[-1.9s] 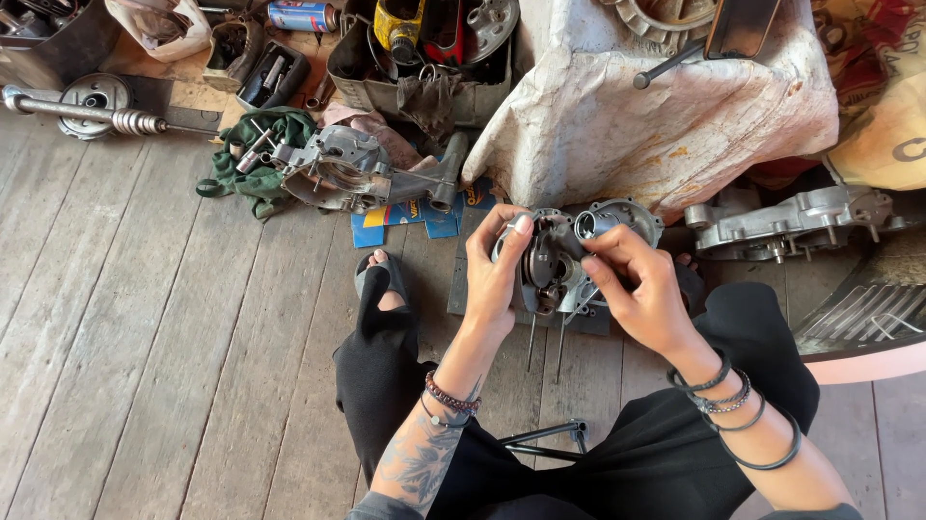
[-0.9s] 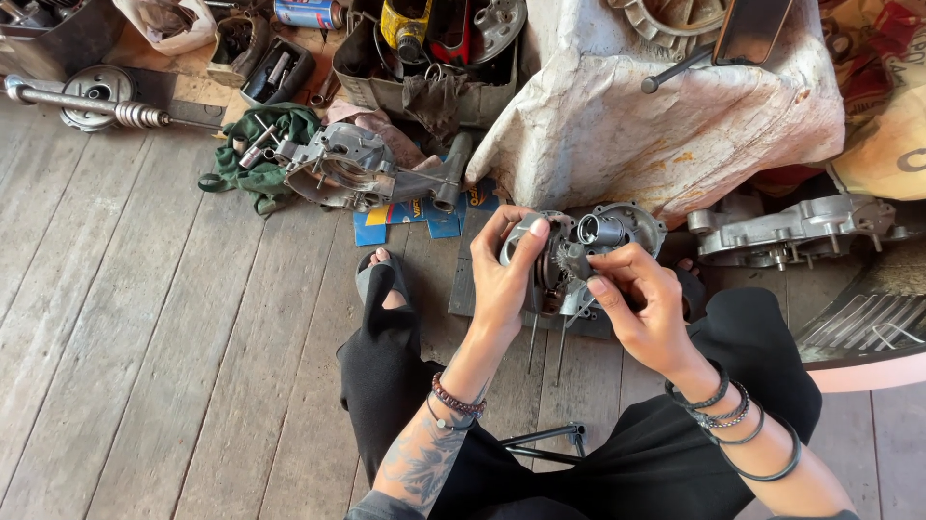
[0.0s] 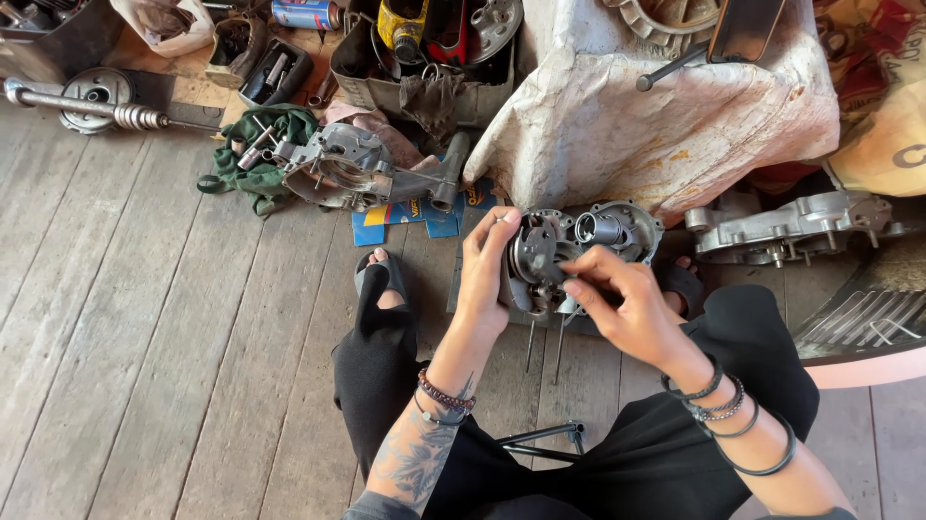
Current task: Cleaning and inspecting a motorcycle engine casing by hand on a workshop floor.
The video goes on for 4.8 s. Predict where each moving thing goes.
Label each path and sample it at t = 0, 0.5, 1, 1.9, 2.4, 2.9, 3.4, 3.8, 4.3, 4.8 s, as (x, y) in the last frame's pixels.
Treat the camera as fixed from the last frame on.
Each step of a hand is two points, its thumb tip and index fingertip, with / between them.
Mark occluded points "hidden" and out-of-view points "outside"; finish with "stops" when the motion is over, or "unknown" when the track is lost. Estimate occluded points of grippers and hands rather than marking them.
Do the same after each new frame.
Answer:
black-handled wire brush: (576, 276) (583, 270) (592, 271) (588, 264) (588, 261) (590, 267) (591, 261) (589, 273) (590, 262) (583, 285)
left hand: (511, 210)/(519, 226) (512, 209)/(530, 231) (515, 213)/(547, 216) (526, 218)/(537, 209) (516, 210)/(536, 207) (505, 210)/(540, 224) (521, 212)/(543, 220) (505, 208)/(540, 222) (507, 214)/(531, 223) (515, 215)/(538, 231)
right hand: (567, 283)/(560, 274) (580, 272)/(574, 264) (589, 274)/(577, 261) (588, 265)/(578, 249) (587, 263)/(578, 250) (592, 270)/(583, 258) (589, 261)/(581, 252) (586, 275)/(575, 265) (590, 265)/(582, 253) (577, 288)/(569, 279)

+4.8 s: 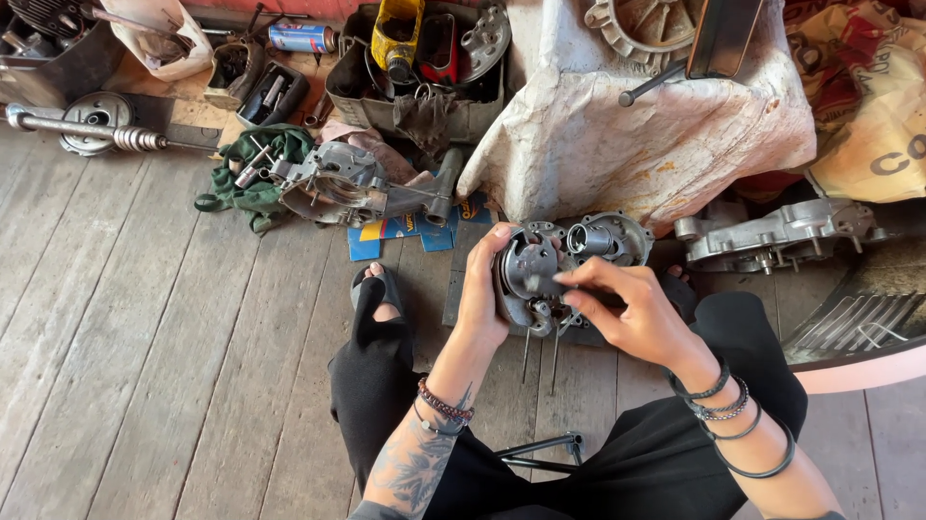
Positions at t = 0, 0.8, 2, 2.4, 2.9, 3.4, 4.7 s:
black-handled wire brush: (573, 292) (579, 289) (578, 292) (582, 290) (642, 245) (618, 253) (573, 295)
left hand: (506, 225)/(528, 240) (514, 224)/(524, 239) (559, 256)/(551, 243) (557, 261)/(551, 250) (542, 251)/(545, 239) (539, 244)/(544, 239) (512, 231)/(523, 235)
right hand: (567, 295)/(559, 286) (585, 299)/(579, 296) (585, 295)/(590, 283) (597, 295)/(602, 282) (656, 236)/(631, 245) (630, 237)/(604, 258) (567, 305)/(573, 308)

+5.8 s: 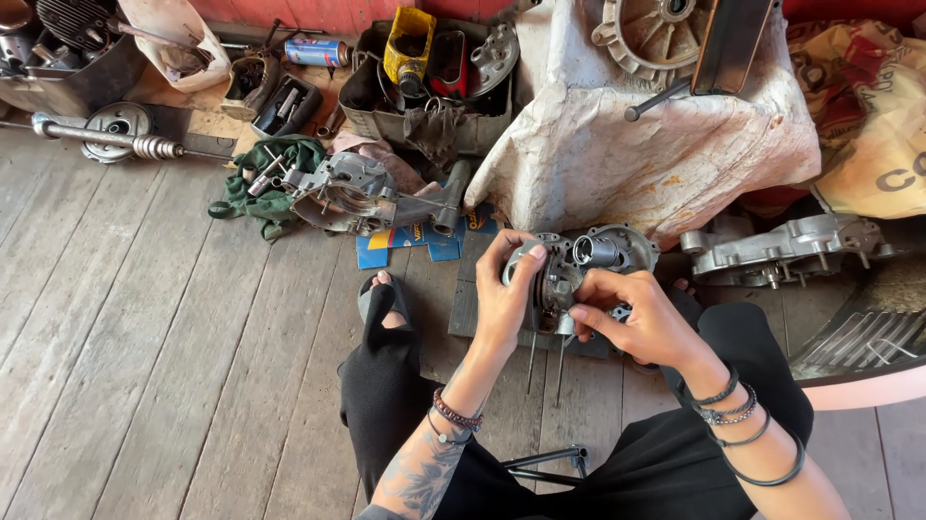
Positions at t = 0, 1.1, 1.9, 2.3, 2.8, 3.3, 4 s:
black-handled wire brush: (579, 303) (584, 288) (594, 282) (597, 287) (577, 287) (586, 288) (583, 300)
left hand: (541, 246)/(542, 249) (519, 242)/(522, 260) (529, 248)/(529, 265) (538, 251)/(538, 268) (502, 232)/(510, 254) (512, 231)/(516, 255) (514, 234)/(515, 259)
right hand: (570, 309)/(577, 319) (581, 289)/(586, 298) (588, 278)/(587, 287) (593, 280)/(591, 287) (577, 297)/(581, 306) (581, 283)/(583, 295) (574, 304)/(583, 316)

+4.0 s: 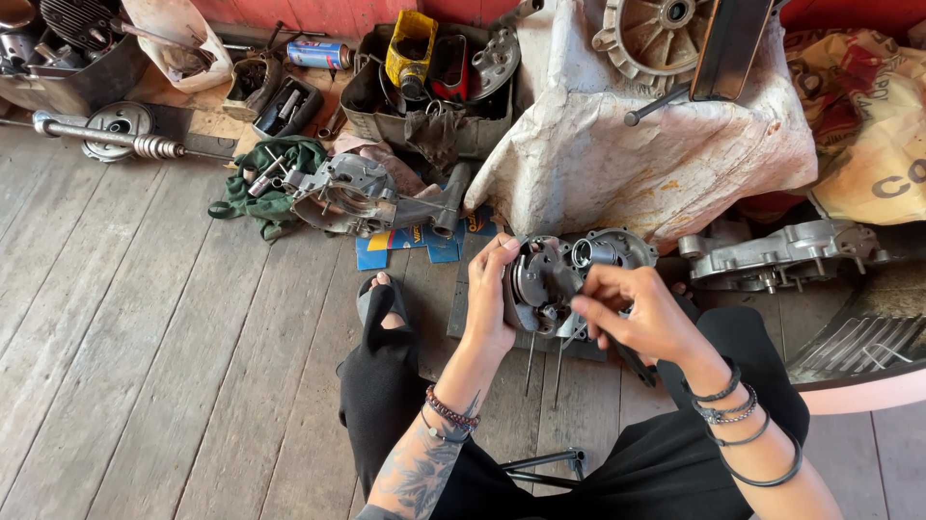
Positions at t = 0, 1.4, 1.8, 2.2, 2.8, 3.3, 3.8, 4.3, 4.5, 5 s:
grey metal piston: (534, 277) (535, 280) (535, 279) (554, 290) (562, 305) (563, 305) (550, 283) (546, 283) (545, 285) (538, 277)
black-handled wire brush: (584, 300) (584, 300) (590, 285) (608, 261) (601, 268) (602, 268) (605, 274) (582, 287) (582, 293) (585, 283)
left hand: (518, 234)/(519, 259) (539, 247)/(538, 262) (541, 250)/(538, 263) (553, 246)/(551, 265) (564, 261)/(559, 280) (565, 261)/(560, 280) (535, 239)/(534, 258) (537, 239)/(535, 260) (536, 243)/(535, 264) (519, 239)/(519, 259)
right hand: (576, 305)/(584, 317) (579, 305)/(584, 314) (586, 284)/(584, 289) (586, 281)/(595, 259) (580, 288)/(585, 274) (583, 290)/(586, 276) (608, 267)/(596, 264) (575, 286)/(580, 290) (577, 293)/(582, 298) (580, 288)/(588, 295)

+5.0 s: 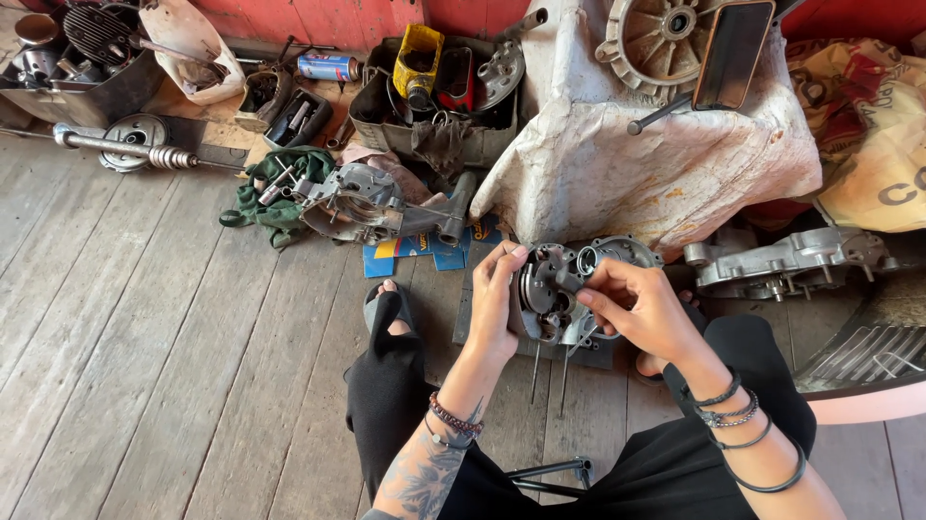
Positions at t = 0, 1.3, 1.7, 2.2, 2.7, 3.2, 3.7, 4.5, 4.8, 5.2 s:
grey metal piston: (538, 286) (543, 289) (548, 289) (546, 288) (546, 284) (547, 287) (549, 293) (570, 275) (567, 275) (554, 275)
black-handled wire brush: (584, 292) (588, 297) (581, 313) (581, 307) (588, 290) (580, 305) (579, 324) (616, 290) (633, 289) (626, 289)
left hand: (520, 249)/(520, 268) (530, 248)/(529, 269) (532, 245)/(531, 267) (527, 248)/(526, 268) (526, 244)/(526, 266) (530, 247)/(528, 269) (537, 253)/(535, 272) (566, 244)/(587, 255) (555, 234)/(580, 245) (540, 237)/(568, 245)
right hand: (580, 297)/(588, 303) (585, 307)/(595, 293) (573, 326)/(583, 315) (577, 319)/(586, 313) (580, 304)/(590, 302) (573, 319)/(582, 317) (567, 334)/(580, 337) (636, 292)/(639, 297) (627, 300)/(631, 291) (615, 303)/(622, 287)

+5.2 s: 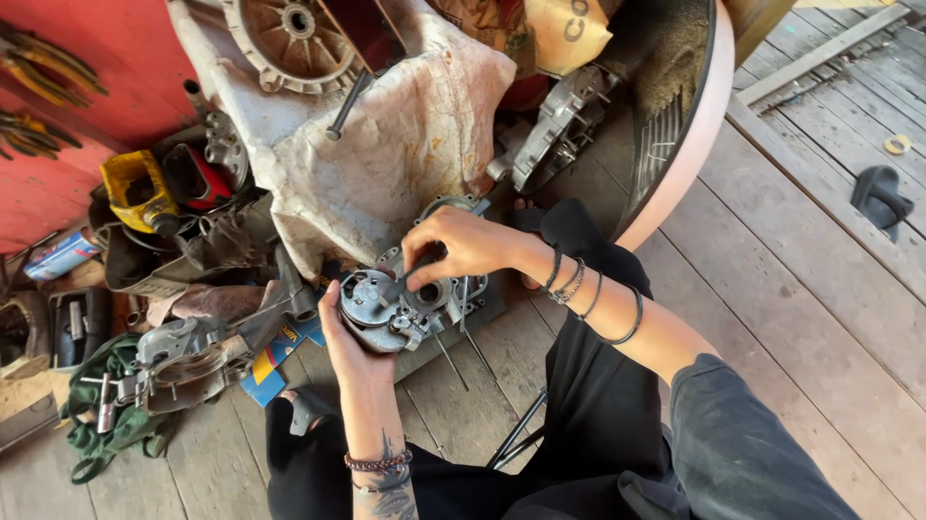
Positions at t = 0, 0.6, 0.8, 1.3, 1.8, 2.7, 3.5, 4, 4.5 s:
grey metal piston: (369, 299) (379, 297) (370, 303) (349, 312) (345, 324) (354, 320) (346, 325) (337, 324) (336, 324)
black-handled wire brush: (408, 276) (398, 276) (398, 292) (396, 280) (396, 289) (413, 290) (421, 304) (428, 321) (424, 314)
left hand: (328, 282)/(362, 265) (346, 289)/(371, 276) (327, 291)/(359, 273) (325, 314)/(332, 279) (353, 314)/(346, 291) (358, 308)/(356, 294) (367, 308)/(356, 296) (357, 306)/(348, 296) (360, 304)/(349, 295)
right hand: (407, 294)/(407, 276) (396, 283)/(401, 277) (399, 307)/(402, 296) (400, 286)/(407, 282) (389, 288)/(405, 295) (390, 284)/(413, 296) (392, 293)/(413, 302) (393, 320)/(412, 322) (390, 304)/(410, 312)

